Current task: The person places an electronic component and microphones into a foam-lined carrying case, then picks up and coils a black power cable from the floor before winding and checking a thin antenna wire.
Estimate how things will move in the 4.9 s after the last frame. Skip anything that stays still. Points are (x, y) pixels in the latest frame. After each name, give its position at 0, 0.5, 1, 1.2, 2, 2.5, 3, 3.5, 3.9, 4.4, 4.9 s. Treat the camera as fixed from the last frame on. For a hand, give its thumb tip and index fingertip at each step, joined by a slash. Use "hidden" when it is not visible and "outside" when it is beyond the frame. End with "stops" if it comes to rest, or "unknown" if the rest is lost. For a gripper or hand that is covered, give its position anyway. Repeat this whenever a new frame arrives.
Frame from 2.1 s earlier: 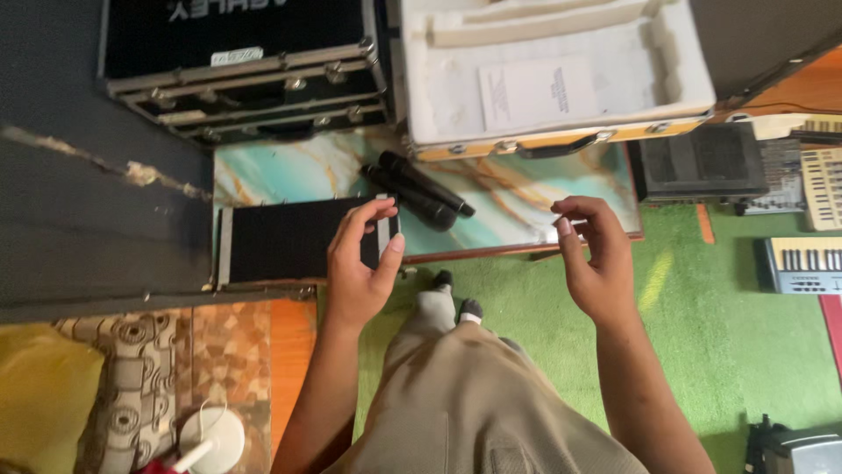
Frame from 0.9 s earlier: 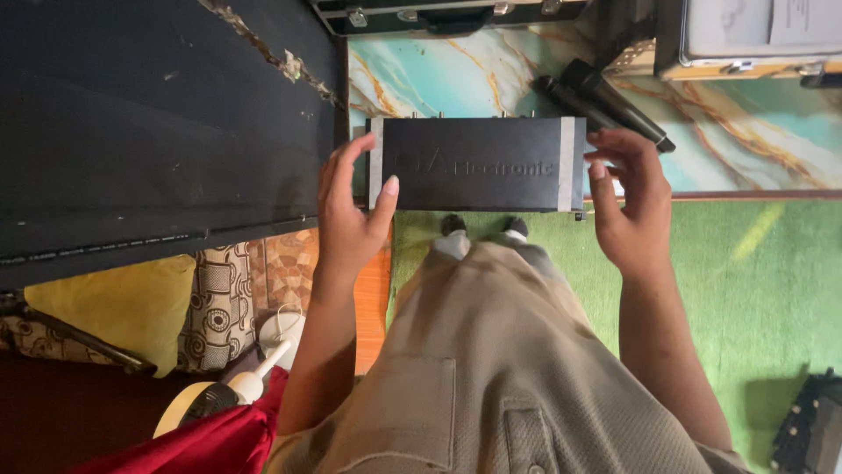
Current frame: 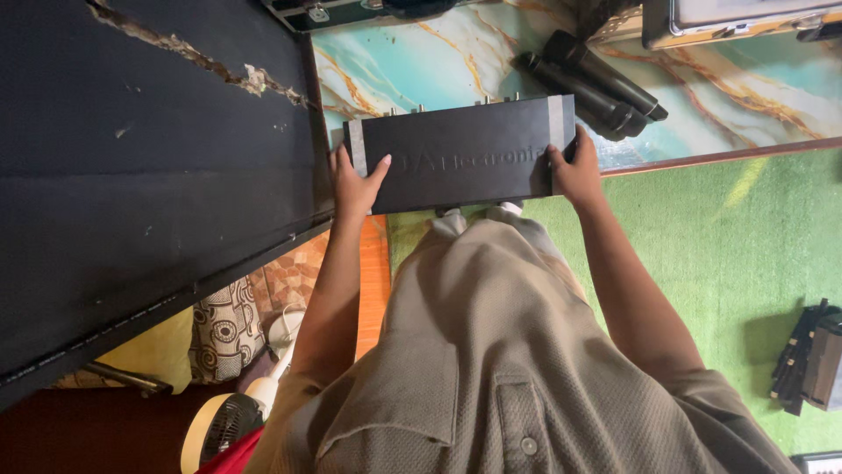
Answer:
black QA Electronic receiver: (460, 154) (466, 152) (515, 152) (557, 156) (723, 157) (759, 100) outside outside outside outside outside
left hand: (388, 158)/(343, 137) (381, 165)/(353, 142) (388, 148)/(363, 105) (426, 143)/(404, 94) (594, 108)/(581, 49) (616, 46)/outside outside outside (757, 96)/(746, 103) (793, 26)/outside outside
right hand: (551, 147)/(578, 123) (571, 142)/(586, 114) (662, 165)/(689, 123) (708, 182)/(738, 141) outside outside outside outside outside outside outside

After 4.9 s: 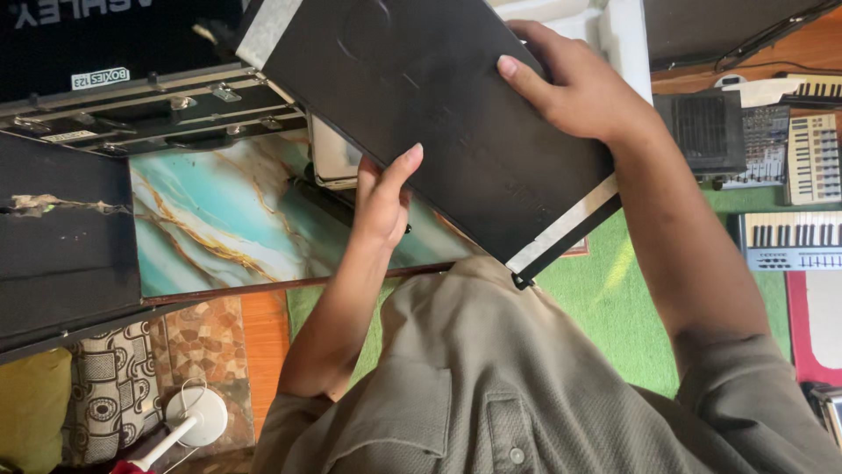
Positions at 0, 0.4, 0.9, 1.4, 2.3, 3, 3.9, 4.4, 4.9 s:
black QA Electronic receiver: (441, 112) (451, 74) (470, 97) (504, 118) (487, 164) (479, 85) (476, 90) (476, 95) (476, 98)
left hand: (413, 153)/(402, 121) (398, 80)/(377, 62) (447, 89)/(417, 62) (472, 126)/(443, 76) (326, 177)/(309, 145) (344, 113)/(320, 93) (355, 108)/(336, 86) stops
right hand: (500, 69)/(503, 27) (515, 63)/(520, 28) unknown

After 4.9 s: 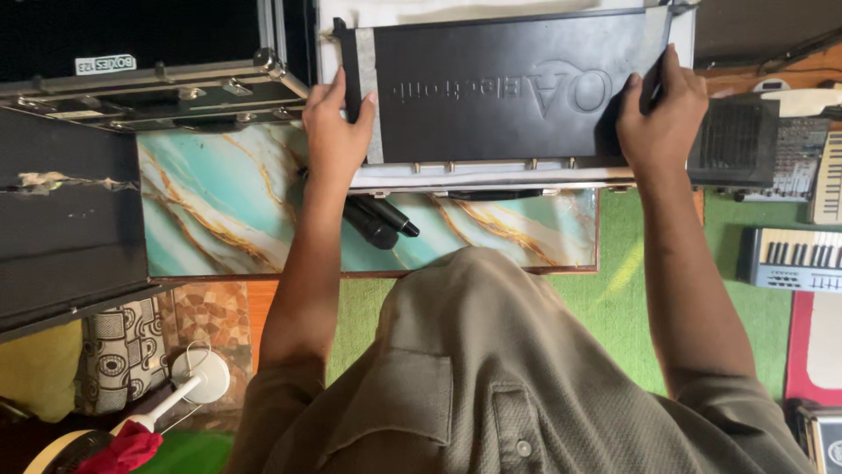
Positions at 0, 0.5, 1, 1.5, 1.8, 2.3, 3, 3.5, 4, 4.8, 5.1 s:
black QA Electronic receiver: (500, 90) (507, 91) (506, 84) (501, 97) (504, 107) (501, 102) (505, 107) (502, 106) (519, 99) (504, 96) (496, 106)
left hand: (371, 98)/(341, 67) (376, 106)/(348, 69) (374, 100)/(343, 67) (346, 31)/(323, 16) (346, 43)/(338, 39) (351, 46)/(334, 36) (393, 61)/(372, 15) (406, 72)/(385, 26) (465, 114)/(449, 60) (421, 136)/(402, 91) (418, 155)/(398, 114)
right hand: (643, 88)/(670, 54) (648, 86)/(670, 59) (634, 74)/(670, 53) (684, 19)/(698, 14) (677, 41)/(681, 20) (666, 51)/(678, 11) (616, 51)/(656, 0) (600, 60)/(638, 4) (561, 94)/(577, 42) (573, 116)/(597, 68) (559, 136)/(585, 90)

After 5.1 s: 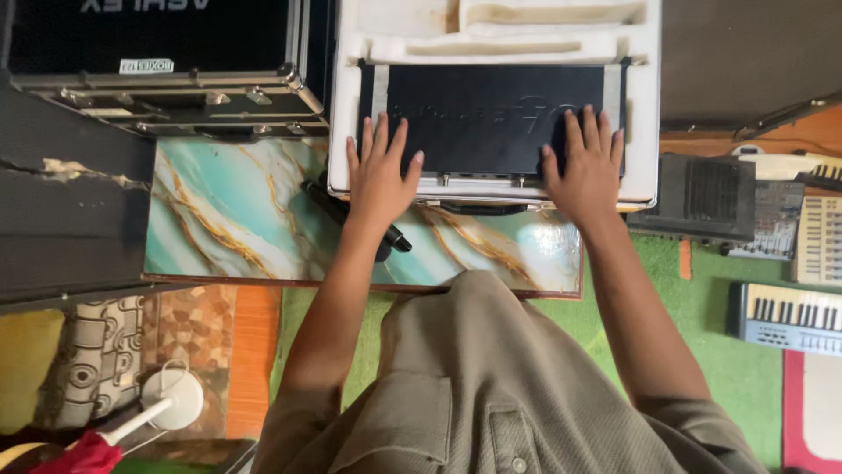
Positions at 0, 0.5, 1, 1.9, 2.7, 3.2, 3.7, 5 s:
black wireless microphone: (342, 217) (342, 217) (342, 217) (346, 213) (370, 219) (498, 190) (539, 180) (556, 125)
left hand: (419, 161)/(405, 124) (361, 221)/(342, 187) (286, 250)/(274, 220) (349, 223)/(356, 204) (356, 232)/(338, 192) (428, 184)/(414, 150) (462, 177)/(452, 140) (483, 142)/(469, 108)
right hand: (546, 152)/(569, 114) (442, 211)/(445, 176) (342, 242)/(334, 215) (374, 244)/(373, 215) (415, 261)/(418, 215) (551, 241)/(566, 187) (592, 217)/(606, 166) (612, 159)/(631, 108)

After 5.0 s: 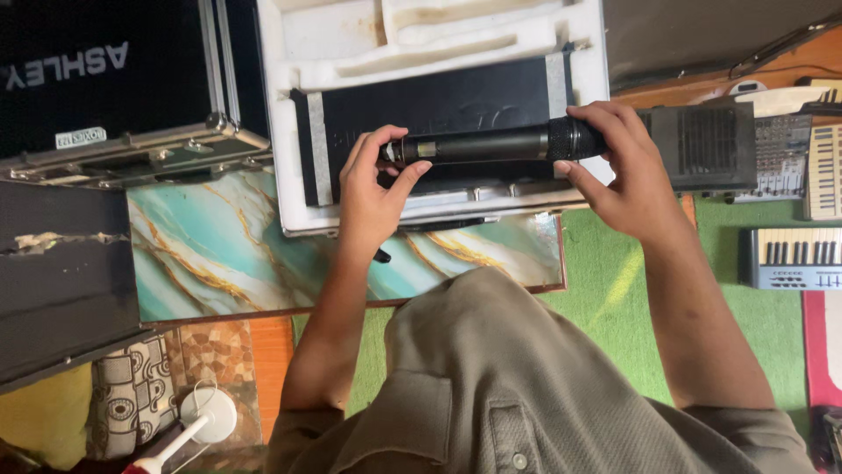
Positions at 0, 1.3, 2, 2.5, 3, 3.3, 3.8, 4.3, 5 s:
black wireless microphone: (493, 144) (469, 19) (472, 16) outside outside hidden hidden hidden hidden
black wireless microphone: (378, 254) (378, 254) (378, 254) (378, 254) (378, 254) (378, 254) (378, 254) (378, 254) (361, 215)
left hand: (426, 164)/(405, 132) (419, 48)/(405, 19) (417, 36)/(418, 25) (412, 21)/(413, 5) (380, 104)/(360, 57) (335, 242)/(313, 205) (293, 281)/(284, 257) (295, 270)/(290, 249) (334, 214)/(325, 192)
right hand: (560, 168)/(573, 113) (527, 36)/outside (529, 30)/(532, 4) (529, 5)/outside (490, 92)/(504, 35) (439, 237)/(447, 193) (410, 302)/(416, 270) (381, 308)/(381, 285) (401, 251)/(389, 226)

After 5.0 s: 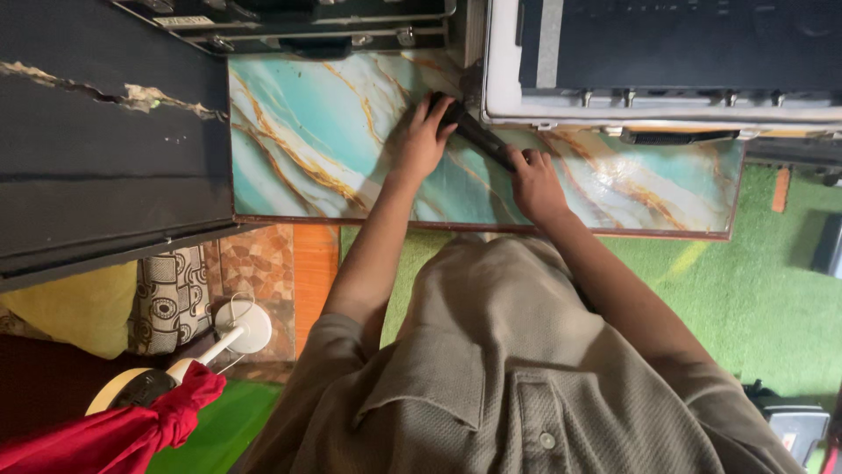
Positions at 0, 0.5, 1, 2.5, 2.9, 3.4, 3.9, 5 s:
black wireless microphone: (479, 134) (474, 151) (517, 169) (690, 160) (756, 140) (807, 132) (808, 83) outside
left hand: (454, 127)/(449, 99) (441, 127)/(423, 106) (437, 160)/(420, 132) (584, 152)/(592, 115) (648, 149)/(656, 112) (714, 157)/(718, 89) (729, 112)/(733, 46) outside
right hand: (516, 180)/(510, 149) (518, 187)/(521, 154) (571, 200)/(589, 165) (759, 202)/(785, 155) (839, 172)/outside outside outside outside

